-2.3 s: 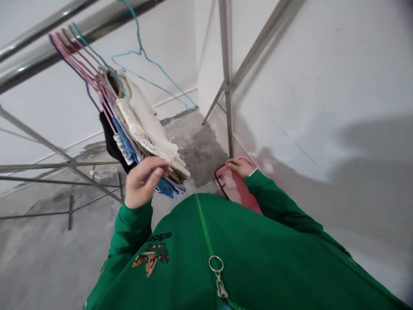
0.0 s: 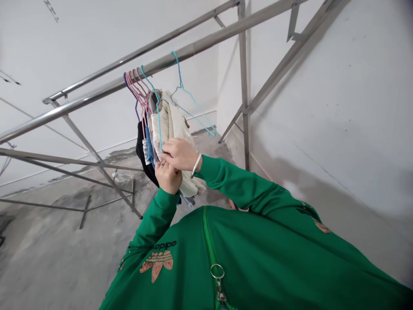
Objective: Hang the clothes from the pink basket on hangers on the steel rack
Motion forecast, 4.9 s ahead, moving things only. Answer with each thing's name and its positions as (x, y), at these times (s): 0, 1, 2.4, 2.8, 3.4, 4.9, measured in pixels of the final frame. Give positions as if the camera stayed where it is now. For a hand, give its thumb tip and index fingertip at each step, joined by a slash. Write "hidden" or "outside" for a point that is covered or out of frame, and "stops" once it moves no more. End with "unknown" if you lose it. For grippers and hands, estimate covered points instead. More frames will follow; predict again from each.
cream top: (183, 159) (183, 164) (330, 171) (283, 185) (245, 197) (245, 197)
white lace top: (159, 129) (159, 129) (159, 129) (159, 129) (159, 129) (174, 135)
turquoise hanger: (188, 103) (188, 103) (188, 103) (188, 103) (186, 104) (241, 72)
turquoise hanger: (159, 112) (164, 111) (169, 112) (169, 112) (169, 112) (238, 78)
pale pink thin hanger: (148, 93) (148, 93) (148, 93) (148, 93) (148, 93) (151, 115)
left hand: (175, 165)/(178, 168) (178, 155)/(176, 161) (211, 192)/(213, 191) (200, 194)/(204, 194) (163, 172)/(168, 174) (172, 156)/(179, 148)
right hand: (158, 154)/(165, 157) (170, 149)/(178, 155) (344, 155)/(339, 170) unknown

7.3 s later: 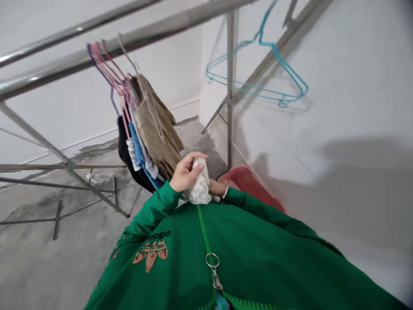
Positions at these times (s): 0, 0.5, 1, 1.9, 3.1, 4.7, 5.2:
white lace top: (199, 183) hidden hidden (234, 193) stops
khaki top: (158, 133) (158, 133) (158, 133) (158, 133) (168, 149) (178, 188) (230, 189)
pale pink thin hanger: (147, 99) (147, 99) (147, 99) (168, 93) (245, 55) stops
dark pink thin hanger: (123, 79) (123, 79) (123, 79) (123, 79) (131, 91) (139, 114) (139, 114)
left hand: (202, 164)/(202, 156) (197, 181)/(201, 173) (187, 187)/(193, 184) (165, 181)/(173, 180) (162, 123)/(144, 102) (176, 172)/(173, 176) (180, 183)/(180, 180)

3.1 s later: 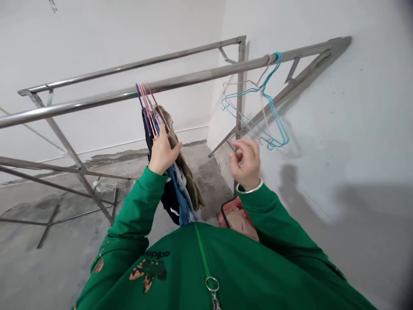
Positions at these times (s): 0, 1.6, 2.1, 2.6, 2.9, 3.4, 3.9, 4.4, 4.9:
khaki top: (182, 168) (188, 206) (238, 217) (273, 224) (240, 221) stops
black top with white lace: (170, 198) (170, 198) (170, 198) (170, 198) (170, 198) (164, 180) stops
dark pink thin hanger: (160, 116) (161, 134) (161, 134) (161, 134) (161, 134) (166, 130) (219, 112) (251, 110) (248, 106)
pink plastic hanger: (147, 122) (147, 122) (147, 122) (147, 122) (147, 122) (151, 135) (150, 134) stops
left hand: (180, 144)/(169, 125) (188, 191)/(184, 194) (188, 202)/(189, 199) (185, 209)/(188, 209) (157, 180)/(162, 176) (166, 175)/(168, 164) stops

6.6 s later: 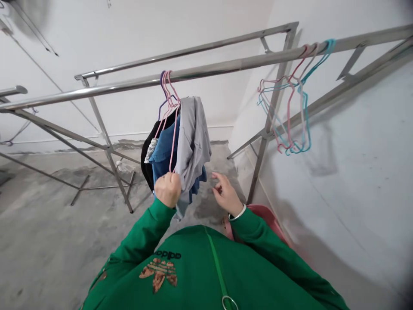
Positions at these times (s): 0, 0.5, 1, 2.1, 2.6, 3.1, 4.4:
light grey top: (191, 146) (187, 207) (211, 226) (288, 224) (239, 223) stops
blue top: (166, 155) (166, 155) (166, 155) (166, 155) (166, 155) (166, 155) (181, 157)
pink plastic hanger: (175, 133) (182, 128) (182, 128) (182, 128) (182, 128) (180, 124) (271, 108)
pink plastic hanger: (170, 110) (170, 110) (170, 110) (170, 110) (170, 110) (174, 106) (169, 128)
left hand: (176, 177)/(177, 185) (190, 215)/(183, 219) (204, 224)/(213, 217) (182, 204)/(188, 203) (175, 147)/(174, 135) (180, 144)/(179, 134) (168, 164)/(165, 167)
right hand: (212, 188)/(211, 174) (201, 192)/(194, 194) (202, 244)/(205, 230) (297, 225)/(304, 225) (218, 190)/(217, 181) (175, 159)/(179, 148) (280, 143)/(275, 140)

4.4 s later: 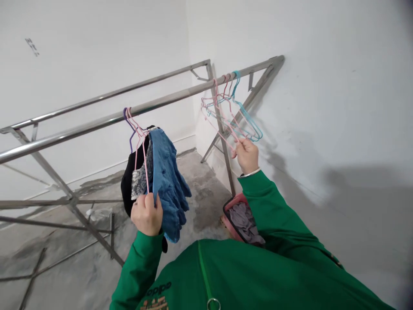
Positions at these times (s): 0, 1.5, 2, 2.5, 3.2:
blue top: (168, 183) hidden (271, 213) (240, 219) (237, 215)
black top with white lace: (139, 179) (139, 179) (139, 179) (157, 170) (149, 180)
pink plastic hanger: (221, 121) (218, 129) stops
pink plastic hanger: (145, 159) (154, 152) stops
pink plastic hanger: (137, 151) (137, 151) (137, 151) (145, 147) (138, 157)
left hand: (155, 194)/(154, 198) (172, 215)/(176, 214) (143, 202)/(146, 199) (151, 180)/(146, 167) (132, 198)/(132, 204)

